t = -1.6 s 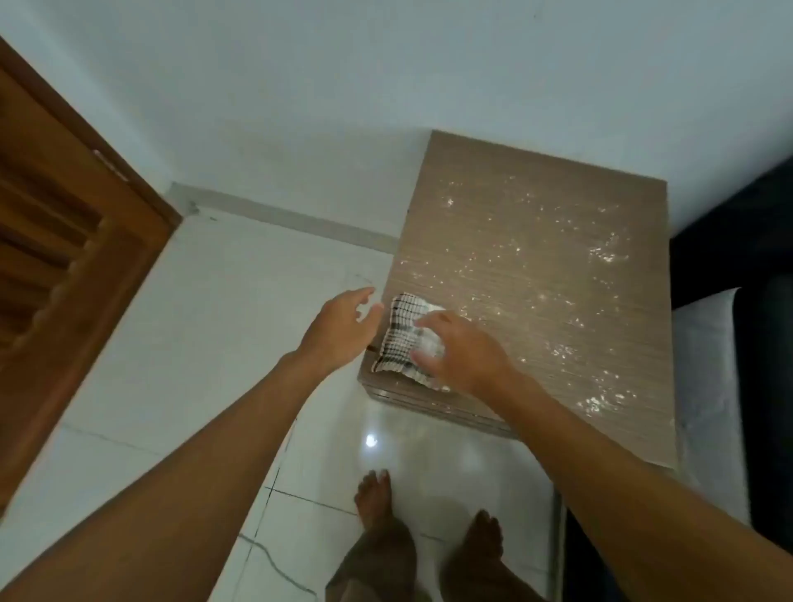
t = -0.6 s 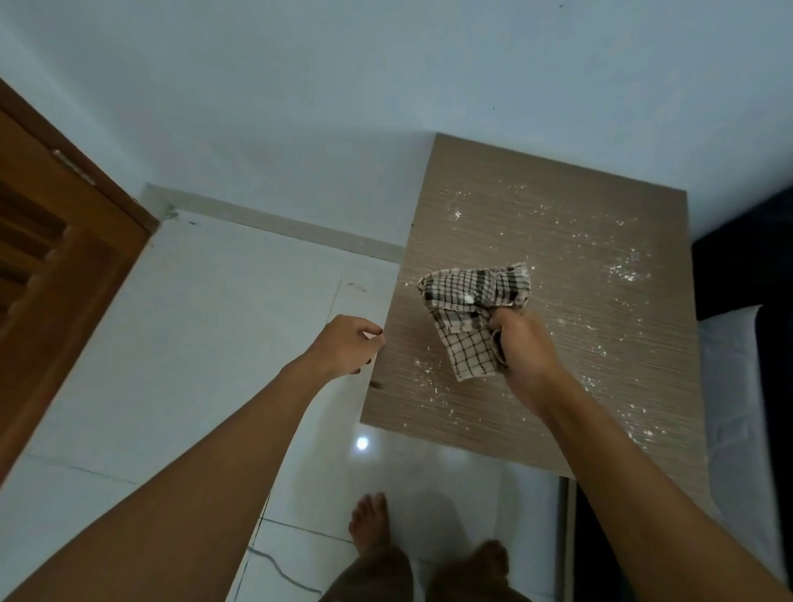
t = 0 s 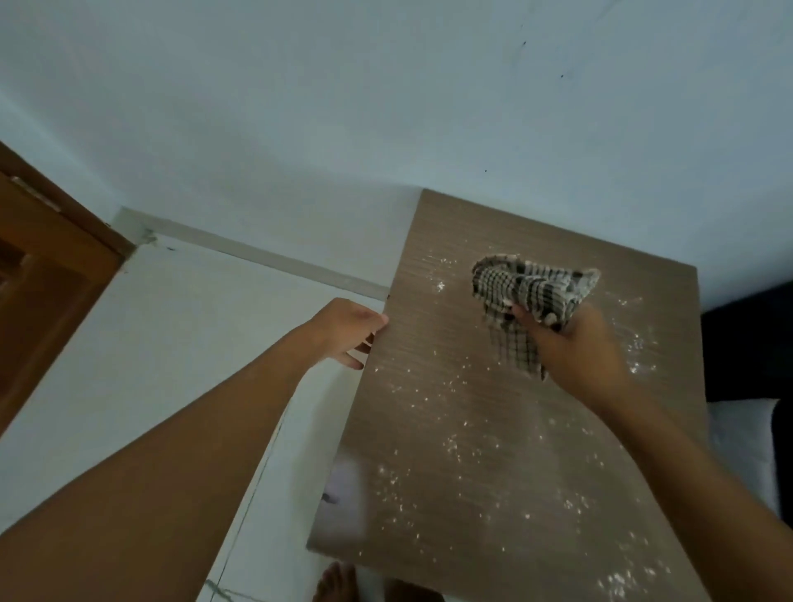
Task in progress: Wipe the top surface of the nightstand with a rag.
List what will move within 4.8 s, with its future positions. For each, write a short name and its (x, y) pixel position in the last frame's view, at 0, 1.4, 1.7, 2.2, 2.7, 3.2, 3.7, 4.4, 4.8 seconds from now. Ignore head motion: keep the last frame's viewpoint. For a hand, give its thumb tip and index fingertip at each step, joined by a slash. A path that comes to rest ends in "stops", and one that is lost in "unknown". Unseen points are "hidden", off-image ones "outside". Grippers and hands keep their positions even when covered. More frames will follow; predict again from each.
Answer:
checkered rag: (527, 304) (400, 354) (425, 441) (440, 341) (436, 489) (567, 220) (505, 237) (509, 440) (637, 223)
left hand: (385, 319)/(385, 328) (359, 312)/(378, 329) (382, 333)/(385, 332) (383, 340)/(381, 338) (389, 343)/(373, 313) (432, 348)/(425, 274) (427, 352)/(424, 278) (453, 339)/(426, 276) (485, 349)/(473, 277)
right hand: (521, 304)/(513, 289) (412, 383)/(383, 350) (438, 460)/(410, 427) (439, 376)/(418, 337) (451, 522)/(416, 493) (572, 230)/(561, 217) (503, 262)/(499, 224) (532, 467)/(496, 429) (643, 233)/(627, 216)

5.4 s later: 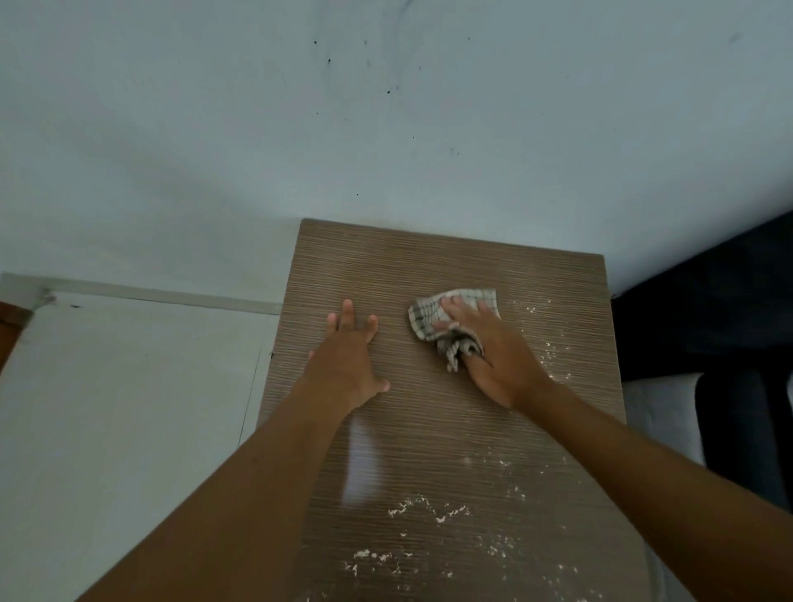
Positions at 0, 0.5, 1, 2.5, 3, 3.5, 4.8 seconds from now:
checkered rag: (452, 323) (442, 505) (552, 254) (665, 336) (566, 274) (559, 439) (556, 268)
left hand: (388, 384)/(371, 310) (401, 376)/(373, 309) (450, 372)/(425, 287) (461, 389)/(441, 310) stops
right hand: (464, 348)/(443, 305) (462, 531)/(427, 488) (565, 267)/(551, 239) (661, 348)/(658, 374) (570, 301)/(548, 271) (561, 477)/(538, 428) (540, 283)/(555, 252)

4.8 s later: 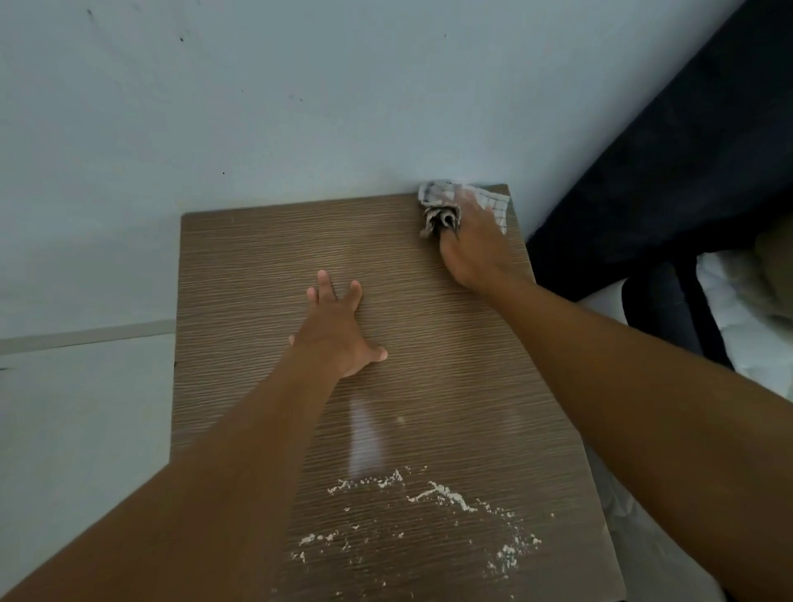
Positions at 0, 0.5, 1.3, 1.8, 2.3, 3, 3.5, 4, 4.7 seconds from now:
checkered rag: (458, 207) (420, 326) (469, 522) (573, 480) (459, 561) (492, 427) (390, 569) (400, 384) (348, 533)
left hand: (385, 353)/(353, 276) (339, 339)/(349, 281) (368, 429)/(355, 354) (358, 453)/(354, 390) (355, 451)/(353, 392) (181, 490)/(161, 459) (180, 512)/(181, 493) (172, 576)/(181, 560) (167, 574)/(173, 562)
right hand: (444, 226)/(455, 191) (427, 358)/(400, 316) (485, 539)/(454, 554) (570, 524)/(585, 463) outside/(436, 524) (489, 461)/(482, 436) outside/(370, 550) (410, 405)/(396, 397) (384, 560)/(327, 541)

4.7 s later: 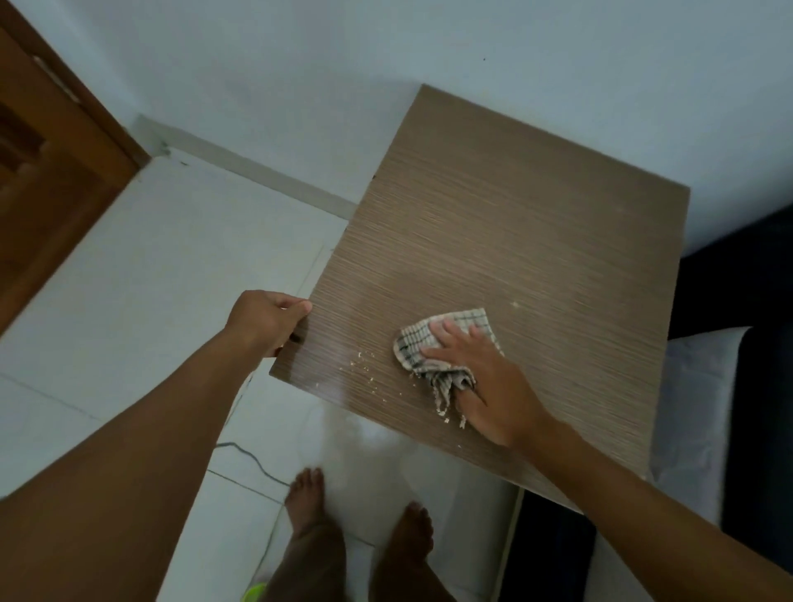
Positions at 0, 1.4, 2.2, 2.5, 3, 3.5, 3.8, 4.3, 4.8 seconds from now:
checkered rag: (444, 350) (397, 382) (429, 266) (446, 356) (600, 334) (553, 345) (492, 405) (408, 511) (521, 435)
left hand: (308, 302)/(308, 303) (296, 346)/(285, 345) (297, 347)/(287, 346) (308, 342)/(302, 321) (369, 373)/(362, 317) stops
right hand: (459, 384)/(425, 347) (425, 402)/(380, 385) (432, 287)/(419, 260) (459, 393)/(424, 367) (612, 352)/(586, 362) (537, 369)/(556, 327) (490, 447)/(474, 390) (422, 516)/(395, 486) (499, 456)/(518, 415)

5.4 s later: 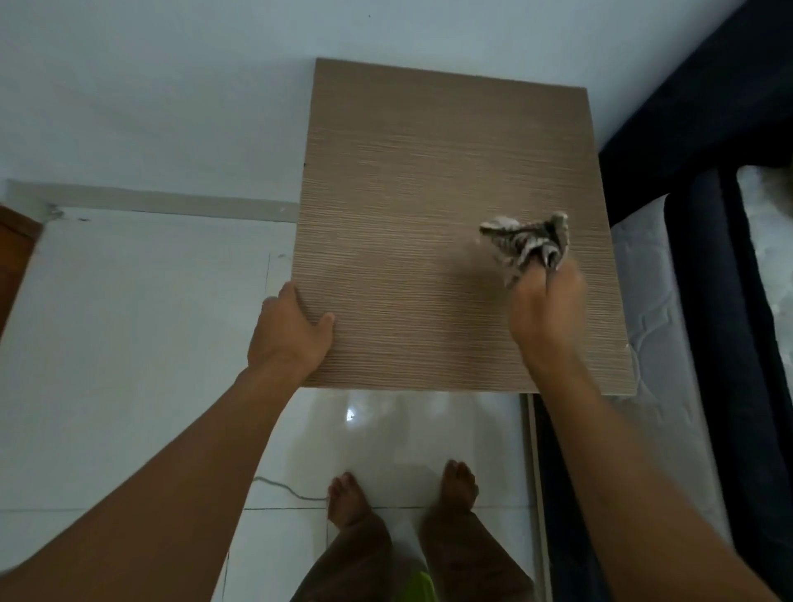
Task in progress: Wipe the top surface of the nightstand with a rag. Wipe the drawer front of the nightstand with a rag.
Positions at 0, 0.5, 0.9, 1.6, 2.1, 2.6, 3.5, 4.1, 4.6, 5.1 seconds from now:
checkered rag: (527, 243) (368, 299) (377, 322) (324, 354) (433, 408) (540, 279) (538, 344) (636, 496) (584, 388) (383, 400)
left hand: (334, 311)/(305, 290) (285, 301)/(307, 309) (279, 297)/(299, 315) (264, 310)/(290, 327) (314, 336)/(300, 324) (329, 320)/(309, 317) (318, 319)/(289, 326) (284, 396)/(307, 402) (292, 382)/(287, 361) (291, 385)/(290, 366)
right hand: (534, 259)/(512, 263) (372, 339)/(346, 303) (389, 316)/(372, 338) (333, 396)/(305, 373) (448, 401)/(420, 421) (552, 269)/(528, 286) (558, 350)/(532, 336) (646, 497)/(629, 491) (546, 398)/(552, 368) (356, 415)/(379, 380)

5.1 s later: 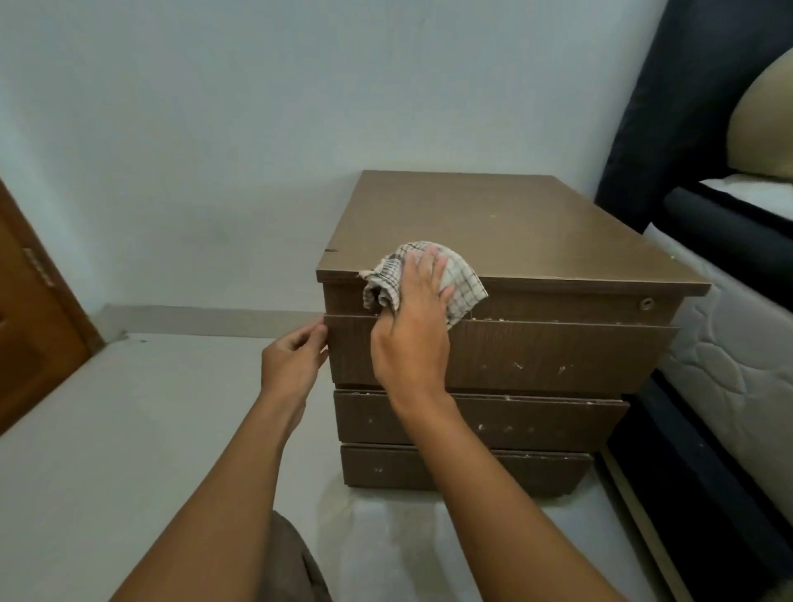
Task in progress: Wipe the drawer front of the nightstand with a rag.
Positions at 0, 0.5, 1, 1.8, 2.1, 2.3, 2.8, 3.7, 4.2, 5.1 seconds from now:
checkered rag: (424, 282) (324, 300) (542, 366) (680, 336) (646, 341) (568, 338) (423, 333) (337, 328) (442, 398) (675, 408)
top wooden nightstand drawer: (496, 356) (496, 356) (490, 354) (477, 366) (478, 368) (494, 368) (504, 369) (512, 370) (510, 366) (485, 354)
left hand: (322, 328)/(323, 321) (333, 352)/(329, 344) (332, 304)/(332, 319) (326, 321)/(330, 336) (313, 325)/(325, 328) (314, 327)/(323, 328) (315, 362)/(329, 346) (298, 399)/(325, 368) (322, 344)/(321, 346) (329, 334)/(320, 336)
right hand: (395, 309)/(419, 249) (336, 297)/(311, 288) (543, 361)/(537, 351) (685, 360)/(664, 354) (633, 361)/(612, 340) (552, 360)/(539, 319) (400, 354)/(390, 312) (336, 357)/(303, 322) (451, 393)/(439, 380) (673, 397)/(647, 411)

